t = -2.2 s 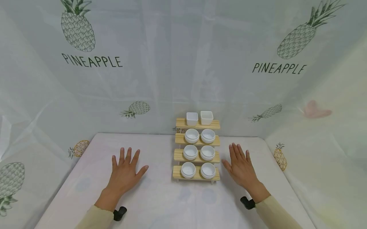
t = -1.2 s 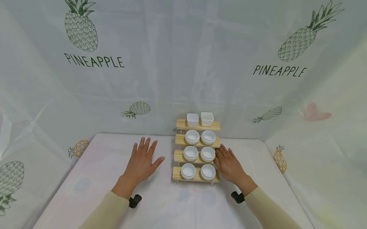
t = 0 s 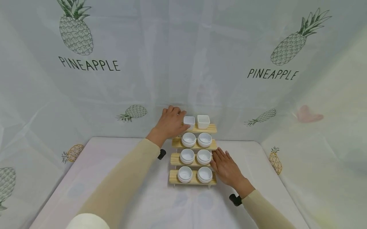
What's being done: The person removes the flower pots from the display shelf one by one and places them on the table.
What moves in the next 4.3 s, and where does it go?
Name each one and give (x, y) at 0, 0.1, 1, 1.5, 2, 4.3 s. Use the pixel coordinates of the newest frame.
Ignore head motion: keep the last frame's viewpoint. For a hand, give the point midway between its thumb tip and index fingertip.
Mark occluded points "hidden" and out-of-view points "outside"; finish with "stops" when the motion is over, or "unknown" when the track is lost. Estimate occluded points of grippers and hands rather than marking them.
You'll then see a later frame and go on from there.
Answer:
small square white flower pot: (189, 122) (189, 122) (190, 122) (190, 122) (186, 121) (159, 166)
left hand: (188, 119) (188, 120) (188, 121) (187, 122) (183, 121) (158, 168)

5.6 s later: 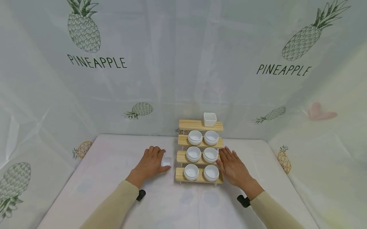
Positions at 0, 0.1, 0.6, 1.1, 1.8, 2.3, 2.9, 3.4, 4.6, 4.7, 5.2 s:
small square white flower pot: (210, 119) (210, 119) (210, 119) (210, 119) (211, 118) (210, 119) (205, 117) (182, 122) (151, 162) stops
left hand: (167, 162) (167, 158) (178, 130) (199, 119) (210, 119) (208, 119) (204, 118) (180, 124) (148, 163) stops

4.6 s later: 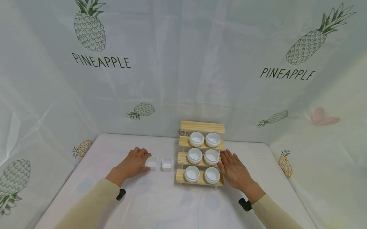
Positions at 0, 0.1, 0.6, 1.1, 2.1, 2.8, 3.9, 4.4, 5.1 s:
small round white flower pot: (197, 139) (197, 139) (197, 139) (197, 139) (197, 139) (197, 139) (197, 138) (196, 137) (169, 148)
left hand: (149, 164) (149, 165) (150, 164) (151, 164) (164, 151) (194, 142) (196, 141) (195, 139) (169, 151)

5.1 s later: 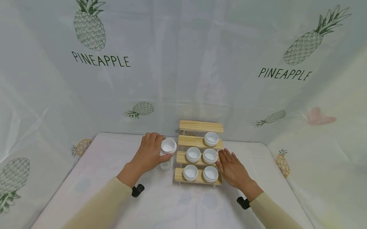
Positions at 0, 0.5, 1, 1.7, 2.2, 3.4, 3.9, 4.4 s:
small round white flower pot: (168, 147) (164, 176) (165, 180) (165, 178) (164, 178) hidden hidden hidden
left hand: (167, 149) (163, 179) (164, 184) (164, 181) (164, 182) (194, 146) (209, 141) (212, 142)

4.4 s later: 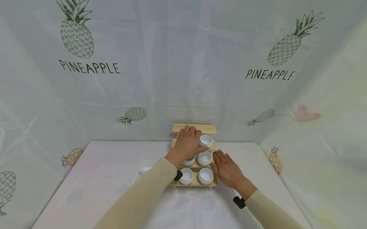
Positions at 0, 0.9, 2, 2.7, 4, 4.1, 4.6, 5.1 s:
small round white flower pot: (206, 141) (206, 141) (177, 139) (145, 168) (143, 183) stops
left hand: (205, 143) (206, 144) (176, 141) (144, 172) (141, 187) stops

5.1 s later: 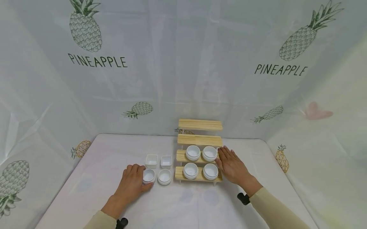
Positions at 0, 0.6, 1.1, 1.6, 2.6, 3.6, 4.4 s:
small round white flower pot: (193, 153) (193, 153) (193, 153) (192, 153) (173, 152) (163, 194) (162, 194)
left hand: (147, 179) (175, 159) (191, 156) (191, 156) (173, 156) (162, 198) (162, 197)

